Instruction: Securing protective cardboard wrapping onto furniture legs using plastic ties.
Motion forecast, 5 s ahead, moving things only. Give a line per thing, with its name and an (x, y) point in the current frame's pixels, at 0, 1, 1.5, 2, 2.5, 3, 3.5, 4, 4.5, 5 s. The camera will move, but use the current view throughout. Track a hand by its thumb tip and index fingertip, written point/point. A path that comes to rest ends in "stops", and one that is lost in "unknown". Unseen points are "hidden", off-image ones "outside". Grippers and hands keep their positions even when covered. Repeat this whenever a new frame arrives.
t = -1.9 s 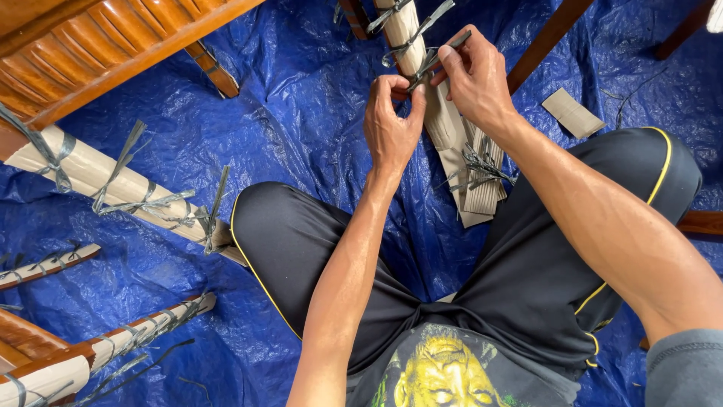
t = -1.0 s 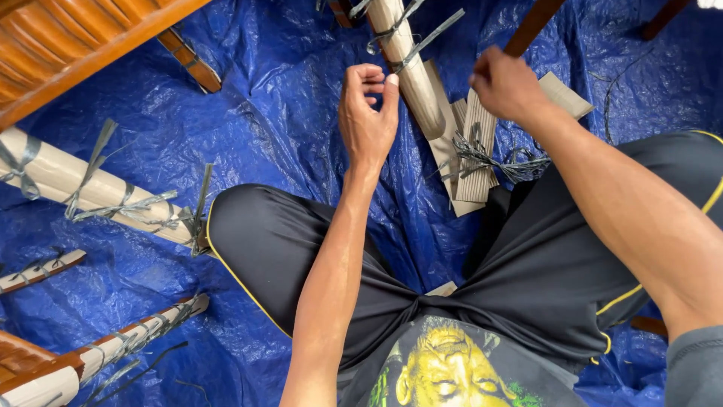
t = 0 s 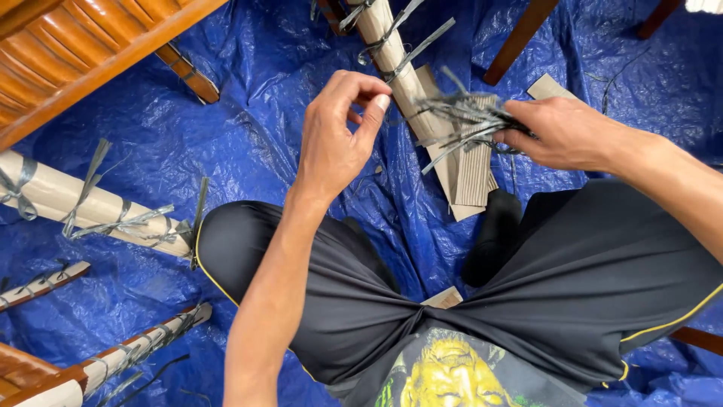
bundle of grey plastic ties: (472, 119) (460, 119) (455, 118) (460, 116) (460, 109) (460, 110) (459, 113) (458, 110) (458, 105) (460, 100)
left hand: (384, 92)/(382, 87) (399, 113)/(400, 102) (383, 96)/(381, 92) (396, 104)/(394, 94) (427, 146)/(418, 108) (426, 135)/(424, 120) (402, 108)/(392, 103) (366, 88)/(369, 92) (435, 146)/(430, 130) (385, 90)/(380, 92)
right hand: (498, 140)/(511, 131) (476, 133)/(476, 118) (475, 130)/(484, 131) (479, 127)/(476, 121) (474, 128)/(482, 122) (474, 127)/(480, 120) (475, 123)/(476, 126) stops

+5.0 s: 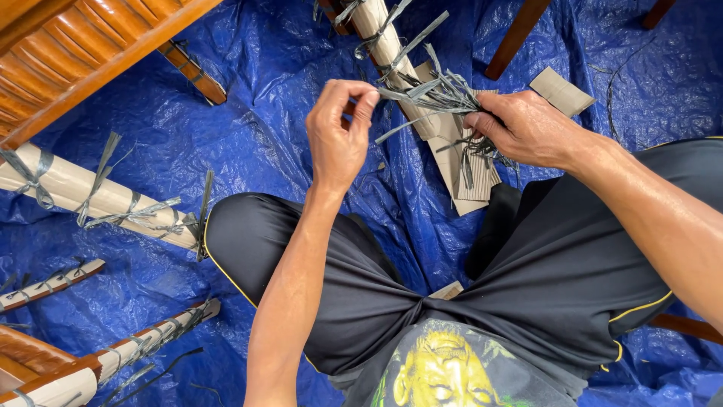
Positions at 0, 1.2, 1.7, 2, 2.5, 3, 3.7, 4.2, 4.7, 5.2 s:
bundle of grey plastic ties: (450, 98) (467, 192) stops
grey plastic tie strip: (395, 95) (381, 87) (425, 46) (424, 56) (424, 71) (416, 87) (405, 95) (413, 99) (410, 108) (417, 94)
left hand: (378, 91)/(373, 94) (349, 91)/(348, 93) (369, 88)/(368, 85) (376, 93)/(375, 79) (386, 96)/(390, 89) (376, 101)/(376, 110) (419, 124)/(411, 132) (412, 101)/(409, 107) (400, 100)/(406, 98) (414, 89)/(419, 119)
right hand: (470, 118)/(473, 121) (444, 122)/(442, 75) (471, 52)/(470, 72) (462, 59)/(463, 56) (433, 67)/(425, 67) (465, 78)/(436, 82) (421, 98)/(415, 88) (415, 117)/(412, 108) (419, 118)/(413, 107) (420, 112)/(428, 101)

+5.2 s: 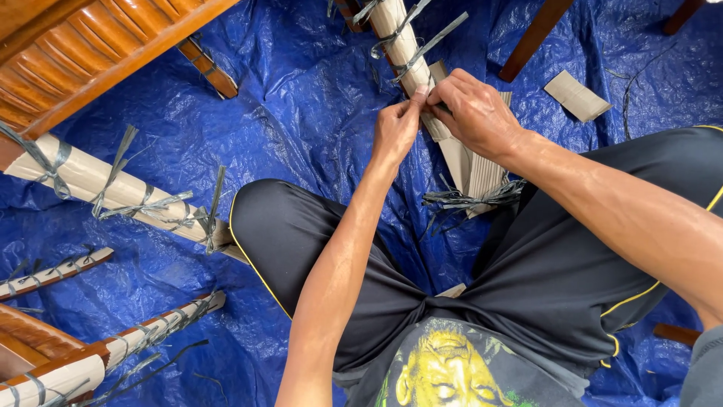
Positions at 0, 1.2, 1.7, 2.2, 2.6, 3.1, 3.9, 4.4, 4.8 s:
grey plastic tie strip: (427, 95) (415, 89) (413, 90) (415, 88) (419, 85) stops
left hand: (425, 89)/(428, 119) (374, 97)/(382, 96) (378, 96)/(387, 97) (422, 97)/(423, 94) (428, 90)/(421, 72) (415, 91)/(416, 81) stops
right hand: (430, 113)/(438, 102) (439, 100)/(441, 110) (433, 73)/(437, 79) (422, 84)/(423, 77) (426, 90)/(422, 85) (430, 72)/(431, 72) (426, 75)/(432, 71) (425, 96)/(427, 84) (427, 89)/(426, 84)

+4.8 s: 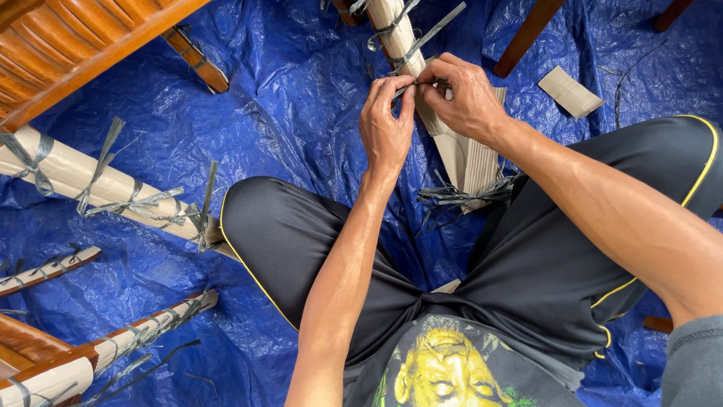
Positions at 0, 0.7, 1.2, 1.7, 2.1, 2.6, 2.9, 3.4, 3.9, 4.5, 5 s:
left hand: (413, 88)/(412, 79) (412, 84)/(412, 82) (402, 97)/(394, 99) (414, 94)/(409, 88) (415, 95)/(410, 92) (413, 95)/(409, 89) (414, 97)/(412, 92) (414, 94)/(410, 88) (417, 99)/(414, 94) (414, 101)/(414, 90) (411, 99)/(413, 87)
right hand: (423, 88)/(422, 83) (422, 84)/(423, 76) (427, 84)/(424, 87) (425, 88)/(423, 90) (424, 90)/(422, 90) (422, 84)/(424, 85) (421, 85)/(425, 81) (425, 86)/(424, 84) (421, 74)/(426, 73) (412, 85)/(422, 78) (417, 83)/(426, 79)

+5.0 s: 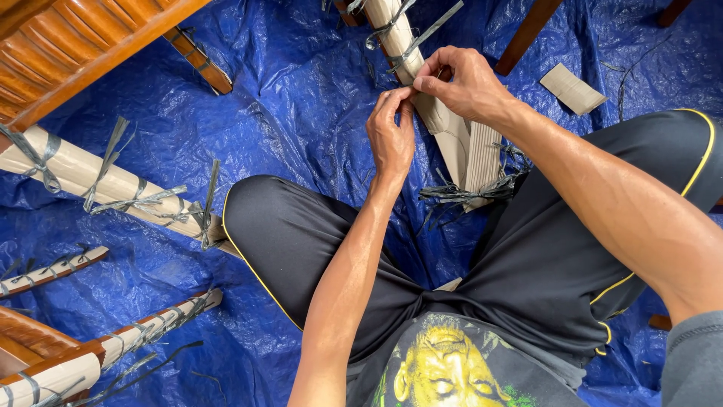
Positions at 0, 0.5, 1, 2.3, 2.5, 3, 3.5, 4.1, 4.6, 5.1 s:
right hand: (416, 81)/(425, 78) (444, 49)/(451, 54) (445, 50)/(449, 54) (417, 84)/(422, 70) (417, 84)/(421, 71) (418, 85)/(413, 74) (418, 82)/(411, 73) (419, 85)/(413, 73) (443, 63)/(439, 56) (436, 76)/(435, 72)

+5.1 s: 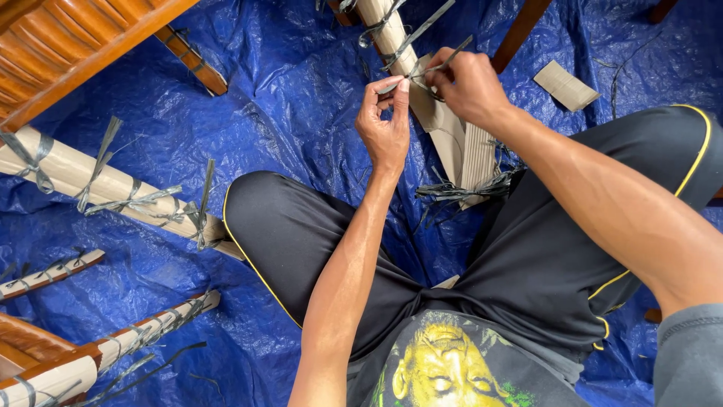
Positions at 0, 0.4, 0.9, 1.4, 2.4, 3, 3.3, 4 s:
left hand: (406, 83)/(403, 79) (405, 79)/(405, 64) (403, 83)/(404, 71) (370, 76)/(388, 85) (383, 89)/(398, 89) (415, 79)/(396, 54) (402, 84)/(402, 74) (406, 82)/(406, 66)
right hand: (433, 74)/(432, 70) (420, 88)/(417, 74) (424, 62)/(423, 62) (445, 46)/(447, 62) (425, 76)/(417, 69) (413, 80)/(405, 73) (415, 70)/(415, 68) (414, 65)/(416, 70)

